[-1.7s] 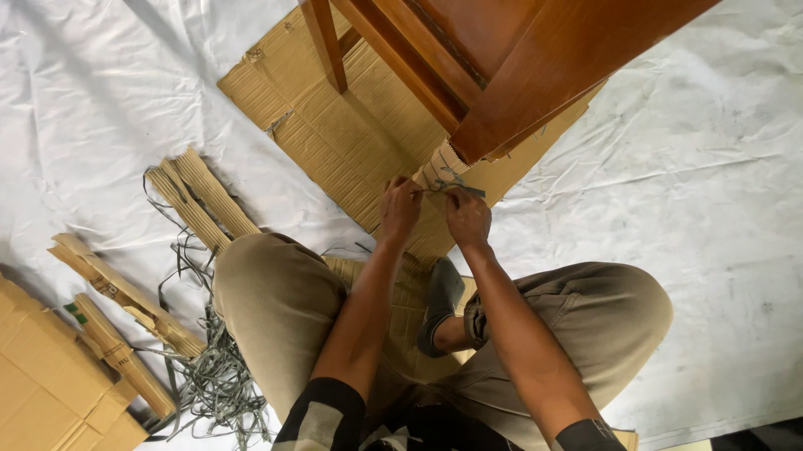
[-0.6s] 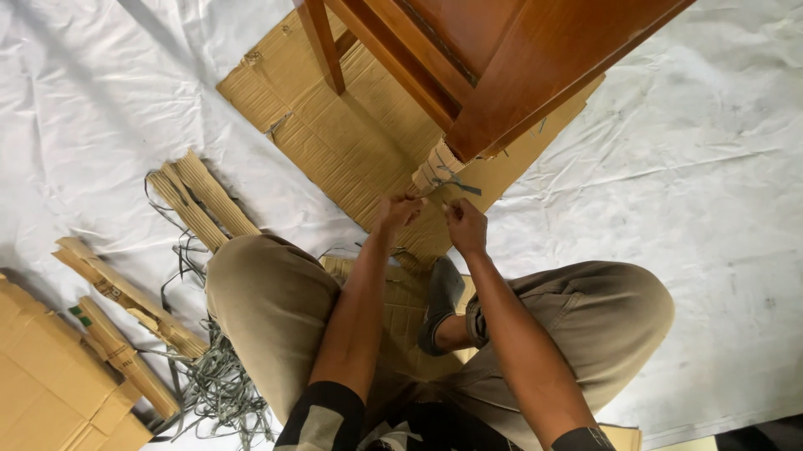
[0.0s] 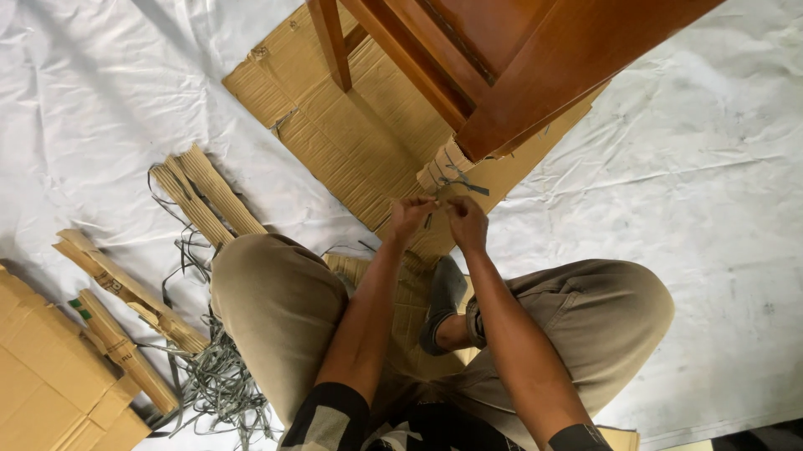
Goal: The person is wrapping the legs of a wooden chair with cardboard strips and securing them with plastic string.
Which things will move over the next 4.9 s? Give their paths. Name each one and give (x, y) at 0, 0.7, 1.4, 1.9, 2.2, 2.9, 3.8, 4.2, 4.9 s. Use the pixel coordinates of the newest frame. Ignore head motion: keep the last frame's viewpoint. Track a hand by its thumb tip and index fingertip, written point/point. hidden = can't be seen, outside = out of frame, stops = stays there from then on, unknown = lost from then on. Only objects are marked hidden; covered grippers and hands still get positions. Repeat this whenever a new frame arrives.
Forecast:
gray plastic string: (445, 188) (448, 187) (448, 187) (450, 188) (451, 186) (452, 186) (446, 181) (449, 180) (475, 179)
left hand: (437, 206)/(434, 202) (432, 213)/(436, 202) (428, 199)/(428, 194) (437, 193)/(436, 193) (437, 190)/(437, 194) (436, 197)/(436, 196) (431, 189)/(431, 185) (434, 186)/(431, 185) (407, 215)/(407, 209)
right hand: (448, 206)/(448, 203) (441, 193)/(446, 196) (437, 200)/(435, 197) (441, 196)/(441, 195) (444, 195)/(448, 194) (444, 199)/(441, 194) (445, 191)/(452, 190) (445, 190)/(454, 192) (427, 230)/(430, 228)

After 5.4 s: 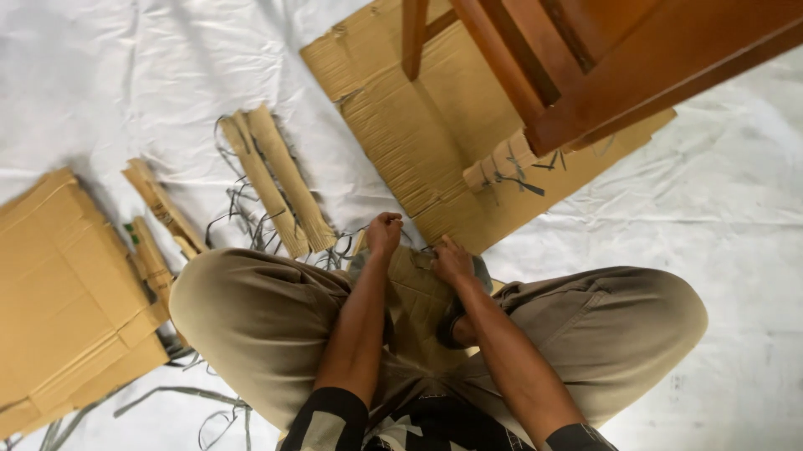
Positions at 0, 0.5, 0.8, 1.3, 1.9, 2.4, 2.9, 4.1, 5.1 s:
gray plastic string: (414, 247) (390, 260) (376, 262) (343, 266) (328, 266) (386, 260) (440, 257) (482, 254) (502, 241)
left hand: (398, 222)/(400, 218) (393, 241)/(395, 240) (372, 252)/(375, 245) (343, 254)/(346, 250) (314, 250)/(321, 244) (363, 227)/(371, 223) (427, 216)/(432, 216) (441, 172)/(445, 173) (455, 189)/(454, 184)
right hand: (432, 261)/(433, 252) (396, 251)/(392, 248) (376, 243)/(379, 240) (348, 261)/(350, 264) (337, 269)/(343, 270) (391, 253)/(399, 253) (444, 250)/(452, 252) (498, 243)/(495, 250) (519, 226)/(517, 232)

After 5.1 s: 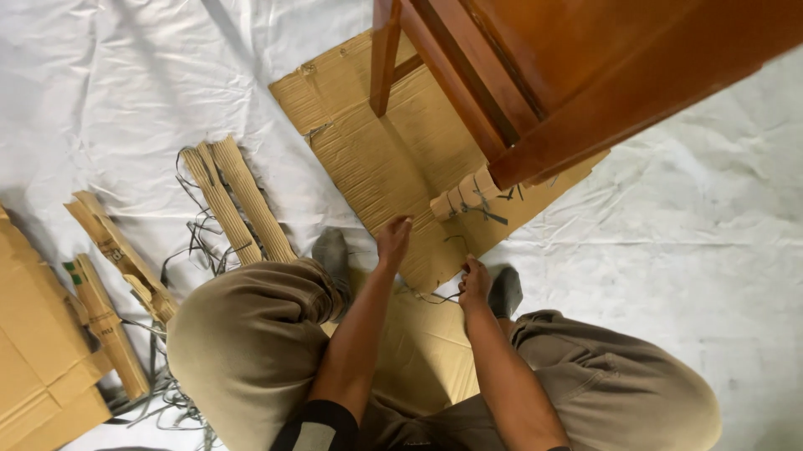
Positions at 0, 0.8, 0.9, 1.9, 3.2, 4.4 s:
gray plastic string: (457, 269) (447, 236) (448, 238) (433, 233) (433, 242) (429, 228)
left hand: (410, 220)/(409, 215) (427, 213)/(435, 197) (429, 211)/(437, 202) (428, 233)/(428, 232) (435, 250)/(430, 246) (426, 227)/(427, 234)
right hand: (471, 254)/(470, 260) (464, 242)/(465, 244) (461, 249)/(465, 251) (436, 244)/(431, 246) (432, 232)/(437, 226) (431, 235)/(429, 232)

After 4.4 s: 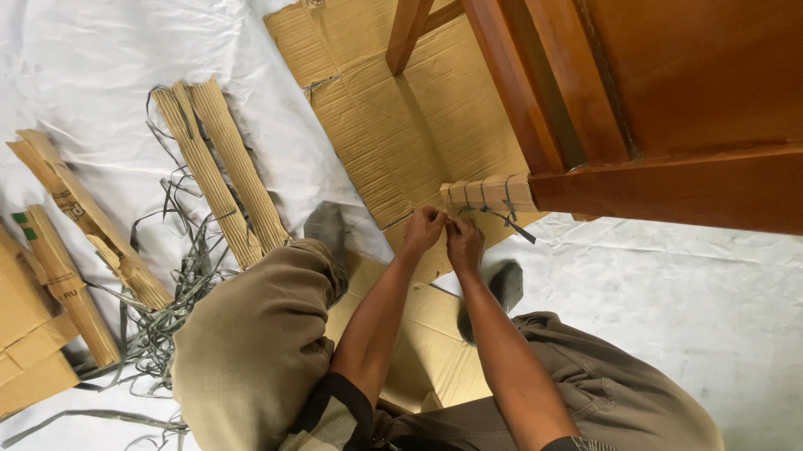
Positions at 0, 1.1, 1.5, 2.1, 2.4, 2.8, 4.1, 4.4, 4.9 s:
left hand: (443, 213)/(441, 219) (436, 223)/(444, 218) (433, 218)/(434, 217) (425, 208)/(424, 208) (425, 204)/(422, 204) (429, 214)/(428, 212) (446, 237)/(448, 230) (444, 233)/(448, 227) (447, 212)/(448, 214)
right hand: (449, 223)/(447, 219) (448, 226)/(445, 220) (453, 224)/(456, 220) (471, 221)/(470, 221) (473, 224)/(473, 224) (474, 225)/(476, 226) (453, 219)/(453, 216) (455, 222)/(450, 216) (450, 214)/(452, 214)

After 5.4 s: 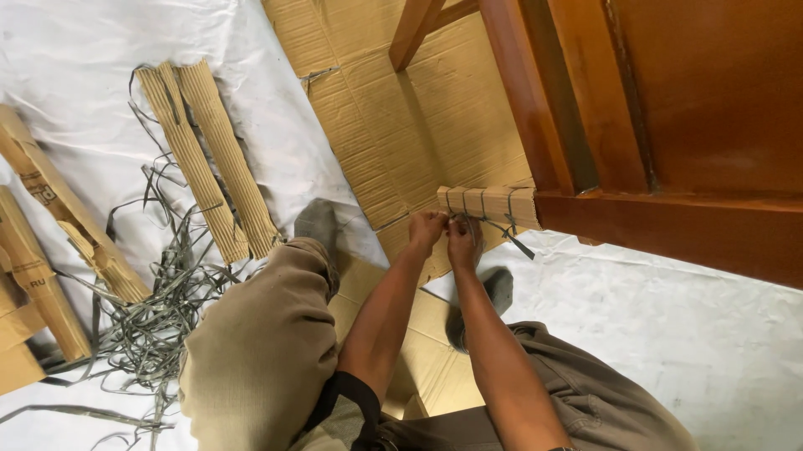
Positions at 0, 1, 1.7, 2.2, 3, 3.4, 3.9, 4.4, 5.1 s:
wooden chair: (635, 125) (635, 125) (635, 125) (635, 125) (635, 125) (740, 31) (706, 84) (692, 56) (664, 30)
large flat cardboard sheet: (424, 124) (424, 124) (424, 124) (424, 124) (424, 124) (424, 124) (424, 124) (468, 120) (476, 119)
gray plastic string: (448, 214) (445, 218) (438, 224) (478, 217) (478, 217) (478, 217) (478, 217) (478, 217) hidden
left hand: (447, 215)/(445, 218) (439, 225)/(439, 220) (435, 221)/(434, 219) (427, 223)/(429, 218) (494, 70)/(503, 68) outside outside outside (527, 30)/outside
right hand: (449, 219)/(455, 223) (450, 226)/(452, 232) (444, 233)/(444, 239) (470, 226)/(451, 227) outside (730, 213)/(784, 202) (702, 256)/(670, 246) outside/(782, 184) (731, 129)/(774, 150)

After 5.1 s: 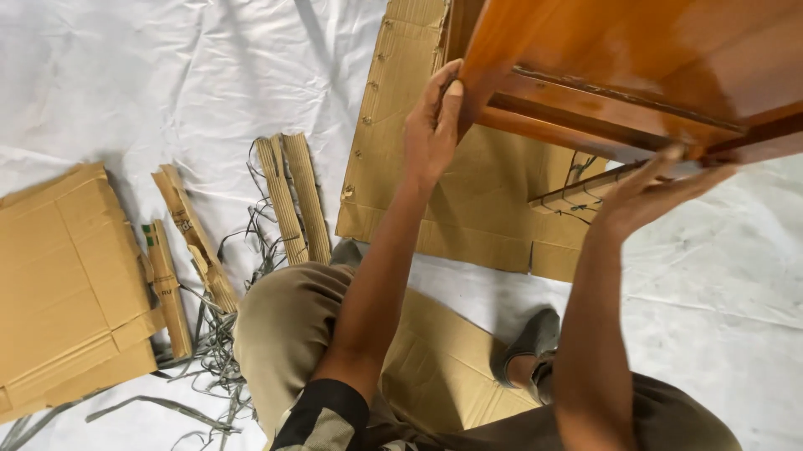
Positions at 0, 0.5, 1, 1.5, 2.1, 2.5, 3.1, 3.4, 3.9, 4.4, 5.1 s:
wooden chair: (615, 81) (607, 72) (549, 54) (547, 75) (564, 76) (500, 43) stops
large flat cardboard sheet: (489, 169) (478, 164) (457, 150) (445, 162) (445, 155) stops
gray plastic string: hidden hidden hidden hidden hidden hidden hidden hidden (326, 308) (312, 319) (321, 319)
left hand: (456, 91)/(457, 63) (448, 102)/(456, 78) (461, 159)/(467, 130) (500, 212)/(506, 178) (493, 210)/(485, 183) (431, 233)/(433, 224) (360, 266)/(358, 270) (333, 279)/(333, 280) (310, 308)/(305, 305) (294, 314)/(293, 311) (216, 318)/(208, 319)
right hand: (677, 148)/(734, 164) (590, 142)/(668, 152) (619, 110)/(683, 105) (638, 129)/(641, 114) (569, 176)/(594, 163) (494, 224)/(488, 223) (381, 255)/(384, 262) (356, 268)/(359, 264) (337, 304)/(340, 293) (319, 320)/(324, 309) (334, 321)/(339, 313)

